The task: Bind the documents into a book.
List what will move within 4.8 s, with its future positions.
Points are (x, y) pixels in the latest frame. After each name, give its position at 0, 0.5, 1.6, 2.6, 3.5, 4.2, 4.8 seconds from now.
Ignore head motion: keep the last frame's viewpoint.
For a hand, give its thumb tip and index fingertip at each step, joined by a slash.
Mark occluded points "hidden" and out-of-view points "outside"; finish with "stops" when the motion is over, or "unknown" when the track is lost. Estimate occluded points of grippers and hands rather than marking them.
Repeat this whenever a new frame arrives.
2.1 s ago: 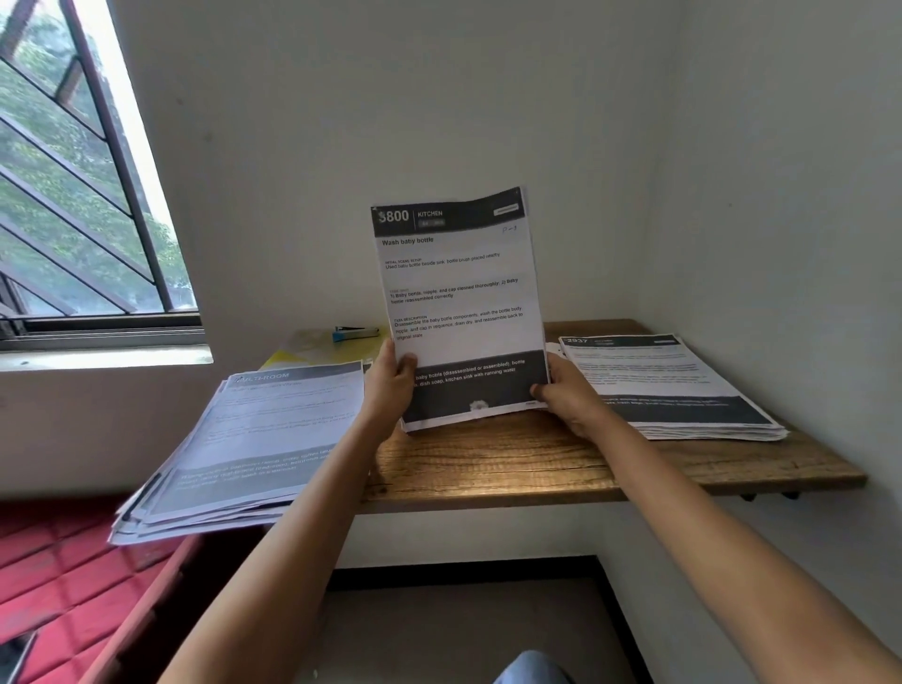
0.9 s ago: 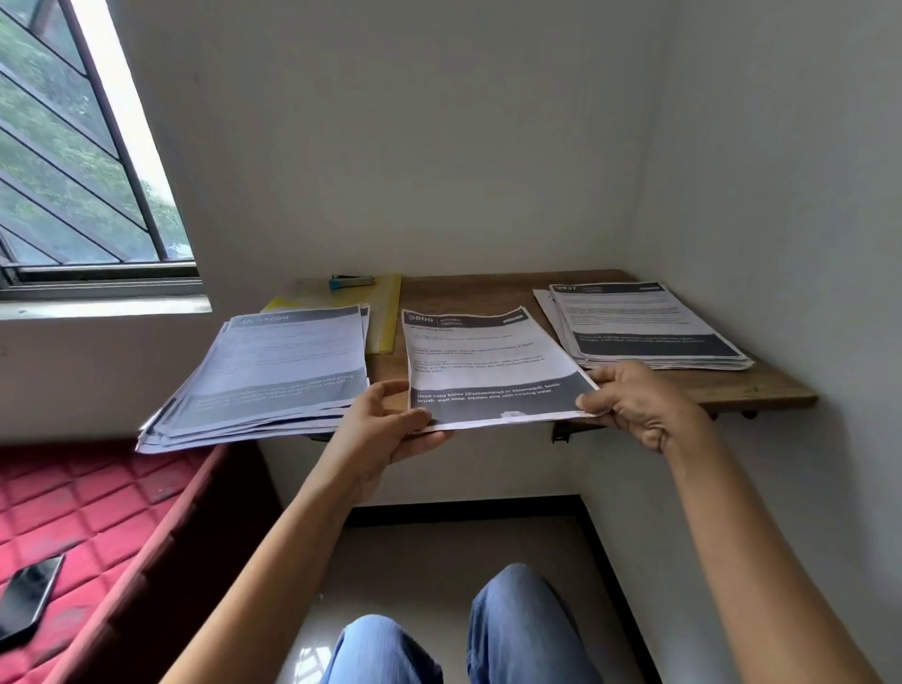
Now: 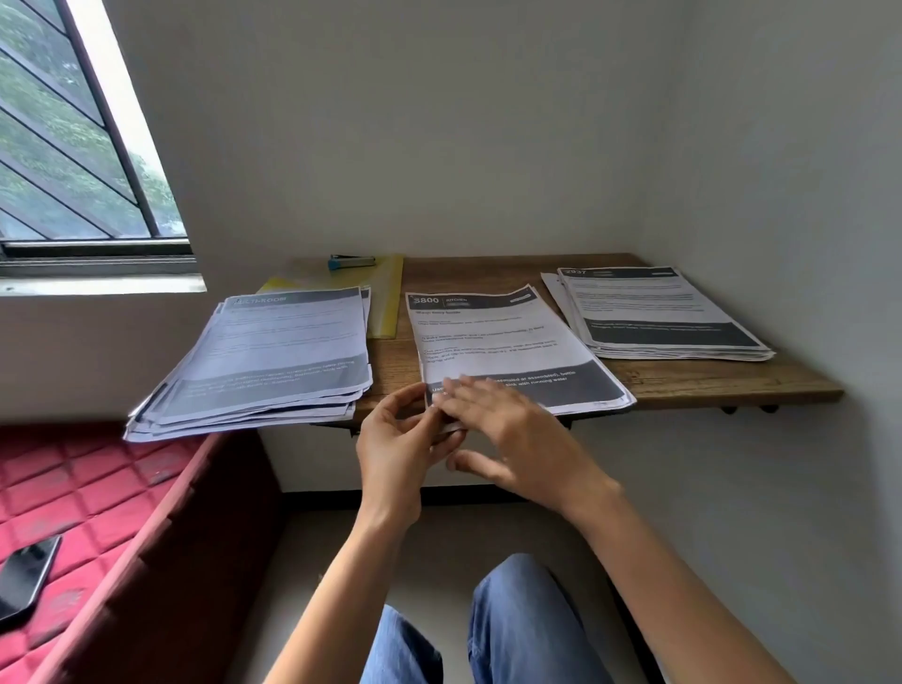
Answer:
left hand: (444, 400)/(433, 386) (441, 427)/(429, 387) (435, 424)/(421, 386) (438, 424)/(422, 384) (444, 418)/(426, 376) stops
right hand: (450, 461)/(437, 395) (482, 431)/(439, 396) (442, 425)/(437, 403) (443, 431)/(430, 406) (443, 420)/(441, 402) (453, 408)/(451, 409) (448, 418)/(445, 405)

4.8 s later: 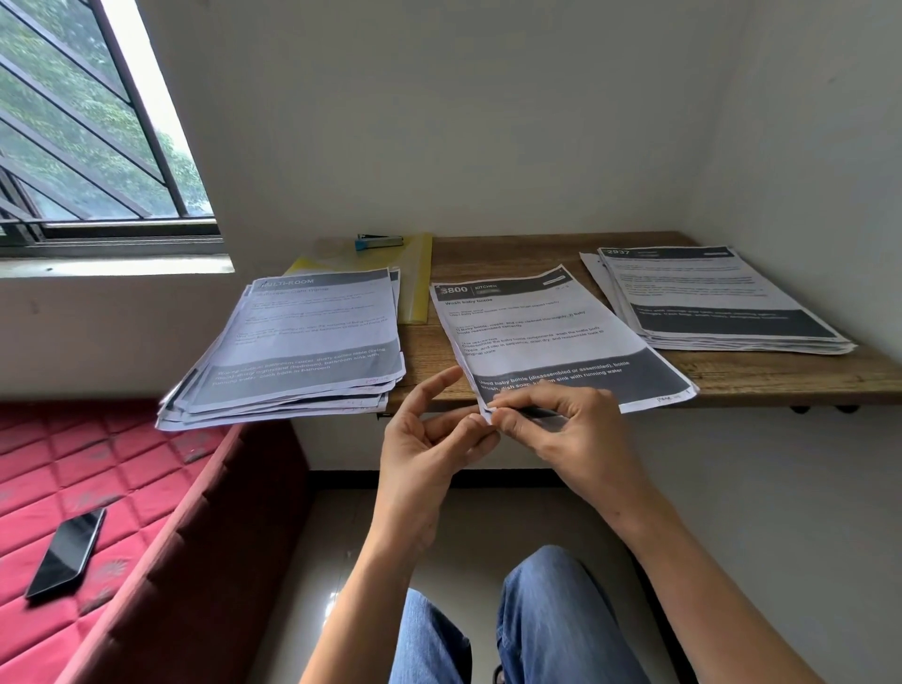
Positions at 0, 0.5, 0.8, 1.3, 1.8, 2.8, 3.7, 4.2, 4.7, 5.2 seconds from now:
stack of printed pages headed 3800: (545, 336) (546, 335) (544, 337) (545, 337) (550, 336) (552, 337) (537, 325) (540, 313) (548, 297) (547, 175)
left hand: (490, 415)/(469, 371) (487, 422)/(468, 377) (484, 421)/(465, 382) (487, 418)/(468, 380) (488, 425)/(467, 384) (475, 416)/(458, 388) (445, 371)/(449, 387) (465, 304)/(440, 325) (477, 297)/(459, 327) (477, 169)/(476, 177)
right hand: (491, 416)/(488, 401) (490, 404)/(488, 408) (486, 428)/(481, 407) (487, 430)/(480, 405) (487, 431)/(480, 407) (522, 394)/(518, 369) (623, 361)/(627, 349) (614, 314)/(619, 326) (596, 316)/(595, 306) (591, 244)/(586, 223)

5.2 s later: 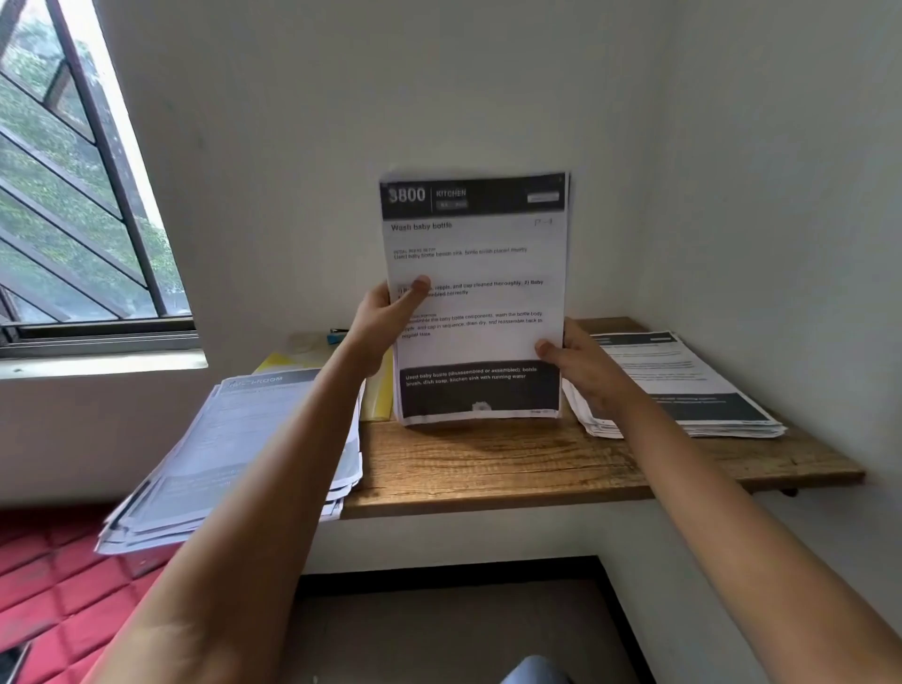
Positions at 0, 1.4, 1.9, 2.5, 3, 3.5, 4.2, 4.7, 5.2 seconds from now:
stack of printed pages headed 3800: (476, 298) (480, 397) (475, 410) (477, 410) (484, 407) stops
stack of printed pages headed 2937: (668, 381) (668, 381) (668, 381) (668, 381) (668, 381) (650, 382) (645, 321) (664, 286) (686, 336)
left hand: (427, 281)/(429, 286) (425, 364)/(419, 371) (417, 385)/(408, 386) (419, 387)/(400, 382) (539, 351)/(537, 357) (608, 369)/(593, 360) (583, 342)/(572, 329) (603, 259)/(590, 254) (601, 302)/(584, 292)
right hand: (536, 341)/(532, 322) (541, 371)/(545, 362) (529, 383)/(541, 376) (528, 375)/(544, 362) (699, 365)/(711, 360) (707, 377)/(717, 375) (715, 345)/(707, 332) (734, 290)/(729, 265) (760, 301)/(734, 285)

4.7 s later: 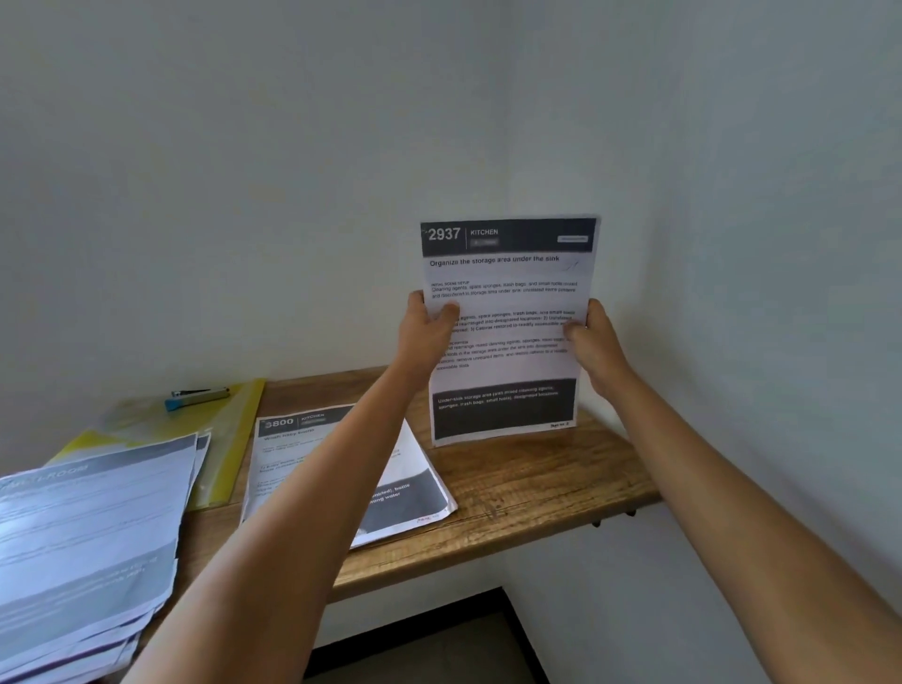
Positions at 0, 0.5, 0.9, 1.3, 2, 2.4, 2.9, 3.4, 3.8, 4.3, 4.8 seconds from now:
stack of printed pages headed 2937: (507, 329) (533, 375) (519, 429) (506, 441) (510, 450) (510, 451) (510, 452) (509, 452) (508, 452) (511, 456) (520, 460)
left hand: (452, 305)/(440, 299) (456, 346)/(441, 336) (452, 409)/(417, 383) (487, 375)/(467, 335) (462, 354)/(467, 374) (465, 373)/(463, 373) (472, 382)/(470, 352) (475, 372)/(474, 348) (474, 370)/(478, 359) (473, 374)/(478, 371) (474, 372)/(478, 373)
right hand: (569, 327)/(564, 304) (590, 336)/(570, 322) (557, 394)/(557, 382) (547, 401)/(547, 392) (550, 387)/(541, 382) (549, 384)/(539, 387) (551, 386)/(539, 386) (551, 387)/(538, 388) (550, 386)/(539, 386) (540, 379)/(532, 381) (521, 383)/(521, 386)

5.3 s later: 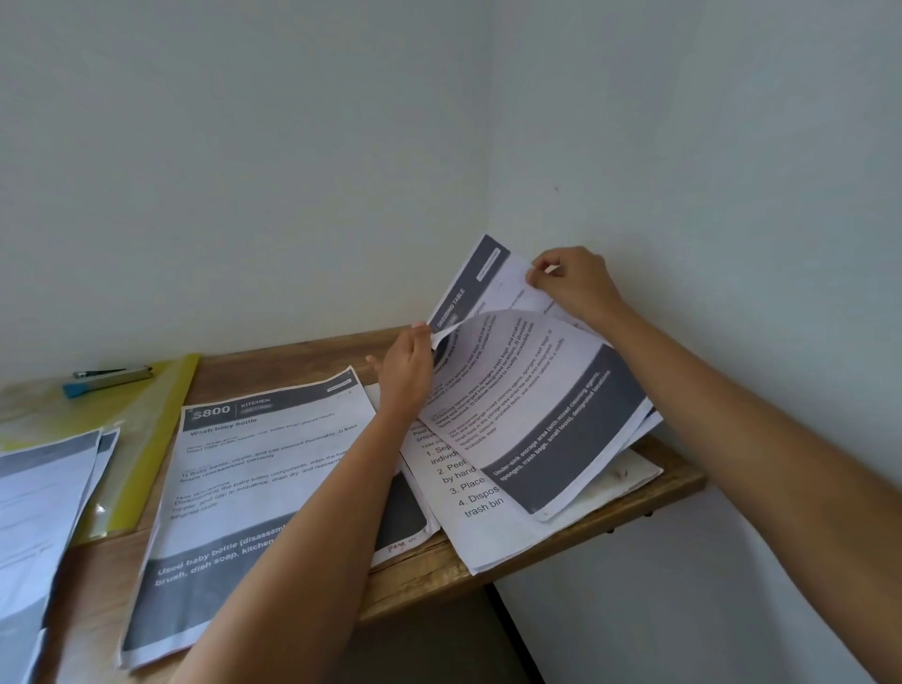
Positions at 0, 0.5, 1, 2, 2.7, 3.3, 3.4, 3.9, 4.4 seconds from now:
stack of printed pages headed 2937: (519, 413) (528, 424) (519, 444) (519, 444) (518, 438) (542, 433) (541, 442) (493, 473) (483, 487)
printed sheet headed 3634: (505, 290) (536, 270) (532, 205) (514, 437) (516, 424) (537, 425) (536, 434) (487, 465) (477, 481)
white garlic instruction sheet: (486, 508) (486, 508) (486, 508) (486, 508) (486, 508) (486, 508) (486, 508) (531, 455) (566, 413)
left hand: (411, 324)/(431, 332) (410, 322)/(413, 323) (352, 308)/(385, 314) (453, 366)/(434, 352) (464, 349)/(421, 336) (435, 315)/(438, 343) (438, 314)/(432, 351) (441, 333)/(427, 365) (415, 320)/(419, 376)
right hand: (527, 273)/(527, 275) (555, 180)/(550, 197) (610, 120)/(598, 134) (530, 351)/(513, 350) (520, 352)/(513, 340) (535, 329)/(524, 316) (538, 346)/(526, 336) (506, 381)/(497, 364) (522, 381)/(535, 382)

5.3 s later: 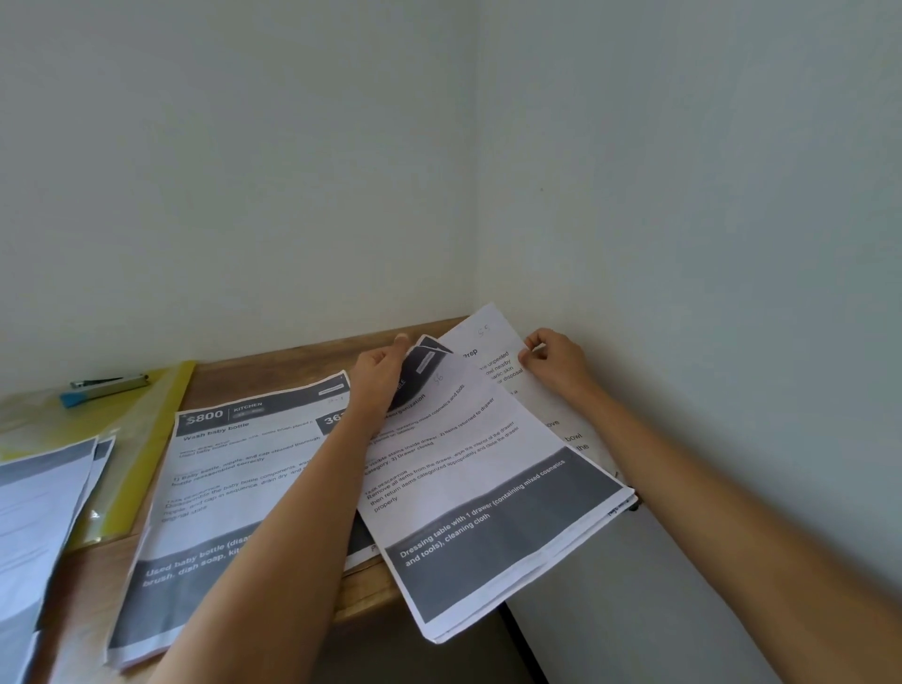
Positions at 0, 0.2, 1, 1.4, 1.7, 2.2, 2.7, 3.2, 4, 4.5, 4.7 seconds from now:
stack of printed pages headed 2937: (468, 482) (468, 477) (470, 475) (470, 480) (458, 486) (465, 492) (460, 504) (465, 500) (469, 500) (472, 490) (465, 487)
printed sheet headed 3634: (468, 478) (468, 473) (470, 470) (466, 476) (439, 504) (413, 567) (421, 601) (419, 599) (423, 599) (418, 583) (414, 578)
white garlic instruction sheet: (519, 384) (545, 394) (517, 186) (503, 312) (515, 410) (476, 472) (469, 494) (475, 493) (478, 489) (482, 480) (477, 481)
white blinkit flyer sheet: hidden hidden (571, 445) (571, 445) (571, 445) (571, 445) (571, 445) (482, 380) (507, 373) (526, 317) (540, 267)
left hand: (404, 333)/(416, 364) (384, 325)/(415, 357) (363, 319)/(405, 338) (345, 311)/(403, 344) (334, 310)/(398, 341) (396, 316)/(409, 338) (436, 377)/(423, 362) (428, 383)/(423, 376) (426, 377)/(422, 370) (418, 372)/(416, 358) (391, 326)/(395, 327)
right hand: (521, 352)/(524, 351) (506, 363)/(519, 357) (600, 165)/(602, 167) (535, 241)/(539, 231) (523, 332)/(527, 327) (501, 376)/(497, 376) (469, 402)/(481, 391) (486, 389)/(504, 384) (528, 338)/(534, 334) (560, 254)/(563, 243) (584, 199)/(591, 194)

